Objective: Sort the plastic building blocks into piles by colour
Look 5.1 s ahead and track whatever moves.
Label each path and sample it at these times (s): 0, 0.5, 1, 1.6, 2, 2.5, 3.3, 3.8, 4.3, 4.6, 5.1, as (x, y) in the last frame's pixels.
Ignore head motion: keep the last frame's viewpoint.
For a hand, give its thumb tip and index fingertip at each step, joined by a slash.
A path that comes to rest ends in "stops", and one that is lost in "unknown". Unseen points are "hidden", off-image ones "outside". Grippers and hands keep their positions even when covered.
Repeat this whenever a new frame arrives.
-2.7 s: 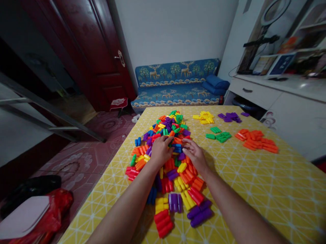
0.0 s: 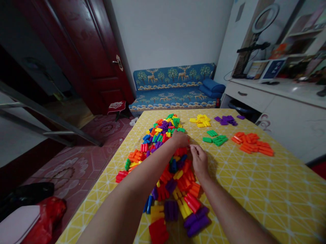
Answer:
bunch of purple blocks: hidden hidden hidden hidden (172, 142) (185, 150) (189, 145) (225, 129) (223, 122) stops
left hand: (189, 144)/(189, 141) (187, 141)/(188, 134) (169, 138)/(168, 137) (168, 156)/(172, 146) (174, 143)/(175, 143) (172, 152)/(175, 138) (170, 149)/(176, 142) (171, 149)/(178, 146) (170, 149)/(176, 147) (170, 148)/(176, 147) (169, 149)/(175, 143)
right hand: (193, 146)/(189, 146) (192, 146)/(188, 147) (190, 146)/(187, 147) (189, 147)/(186, 149) (178, 155)/(179, 143) (182, 152)/(184, 148) (187, 150)/(190, 142) (227, 124)/(225, 123) (240, 107)/(229, 112) (228, 115)/(221, 118) (183, 145)/(185, 137)

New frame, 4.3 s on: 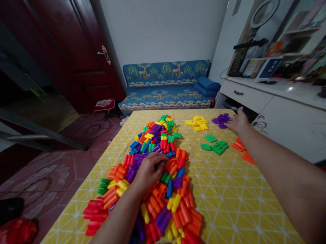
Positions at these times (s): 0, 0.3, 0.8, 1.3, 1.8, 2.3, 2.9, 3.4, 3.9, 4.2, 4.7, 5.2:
bunch of orange blocks: hidden hidden (179, 152) (176, 160) (173, 163) (170, 166) (183, 157) (178, 162) (173, 165) (227, 151) (273, 175) (271, 175)
left hand: (163, 162)/(170, 160) (161, 162)/(169, 160) (161, 163)/(168, 155) (174, 180)/(171, 154) (163, 159)/(162, 151) (164, 159)/(163, 158) (164, 165)/(167, 158) (168, 165)/(168, 161) (164, 160)/(169, 153) (165, 161)/(168, 167) (166, 161)/(169, 162) (166, 161)/(169, 161)
right hand: (241, 108)/(229, 114) (229, 118)/(222, 122) (178, 156)/(180, 145) (178, 163)/(177, 153) (176, 166)/(175, 158) (165, 168)/(167, 157) (187, 152)/(185, 150) (178, 157)/(178, 152) (170, 163)/(171, 154) (222, 146)/(225, 142) (275, 167)/(284, 169) unknown

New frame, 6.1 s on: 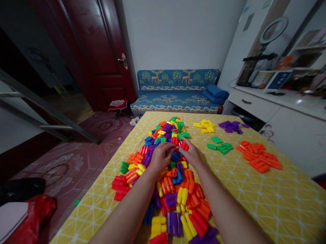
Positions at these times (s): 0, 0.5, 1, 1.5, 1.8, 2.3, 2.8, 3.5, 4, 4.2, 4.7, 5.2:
bunch of red blocks: (182, 144) (182, 146) (182, 147) (185, 147) (180, 150) (178, 144) (180, 147) (181, 154) (182, 151) (184, 153) (190, 149) (208, 153)
blue block: (176, 156) (174, 149) (174, 147) (165, 148) hidden hidden hidden hidden hidden hidden hidden hidden
left hand: (173, 149)/(177, 146) (178, 153)/(178, 148) (177, 150)/(175, 145) (166, 148)/(168, 138) (174, 154)/(172, 140) (177, 150)/(175, 139) (174, 150)/(175, 140) (171, 146)/(174, 146) stops
right hand: (178, 147)/(179, 139) (178, 146)/(178, 142) (178, 146)/(177, 142) (182, 146)/(181, 142) (177, 152)/(174, 139) (178, 150)/(178, 138) (176, 148)/(178, 141) (186, 142)/(176, 143) (176, 147)/(175, 143) (183, 141)/(179, 141) (193, 137)/(186, 142) (208, 143)/(203, 144)

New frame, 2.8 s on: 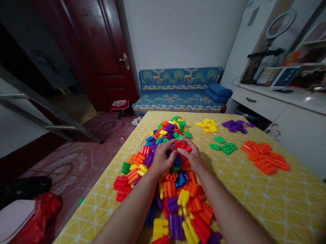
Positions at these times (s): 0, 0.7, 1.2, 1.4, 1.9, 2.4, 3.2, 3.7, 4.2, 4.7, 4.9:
bunch of red blocks: (182, 147) (183, 155) (184, 151) (186, 154) (192, 150) (211, 154) (230, 168) (234, 172) (240, 179) (238, 177) (231, 170)
left hand: (176, 150)/(177, 140) (173, 146)/(175, 146) (175, 147)/(176, 144) (175, 148)/(177, 144) (175, 148)/(177, 146) stops
right hand: (178, 149)/(180, 142) (188, 142)/(178, 143) (178, 147)/(177, 143) (185, 141)/(181, 141) (196, 137)/(188, 142) (211, 143)/(206, 145) (225, 169)/(218, 160) (225, 173)/(225, 169) (235, 180)/(231, 174) (231, 176)/(230, 171) (226, 171)/(225, 166)

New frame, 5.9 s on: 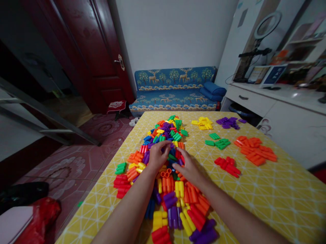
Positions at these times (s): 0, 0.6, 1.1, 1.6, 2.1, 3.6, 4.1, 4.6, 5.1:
bunch of orange blocks: hidden hidden hidden hidden (187, 177) (191, 162) (188, 178) (258, 138) (258, 144)
left hand: (169, 146)/(173, 143) (169, 151)/(168, 140) (166, 147)/(169, 144) (163, 139)/(170, 139) (174, 147)/(177, 145) (167, 147)/(171, 142) stops

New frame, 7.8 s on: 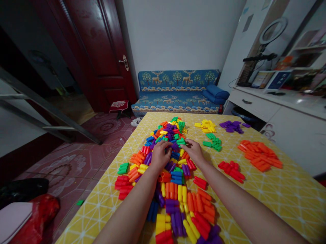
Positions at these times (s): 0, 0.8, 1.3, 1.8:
green block: (181, 142) (204, 138) stops
left hand: (170, 149)/(174, 145) (170, 149)/(174, 146) (171, 145)/(174, 145) (169, 142)/(174, 145)
right hand: (181, 145)/(182, 144) (216, 136)/(218, 132) (194, 153)/(193, 149) (193, 154)/(191, 152)

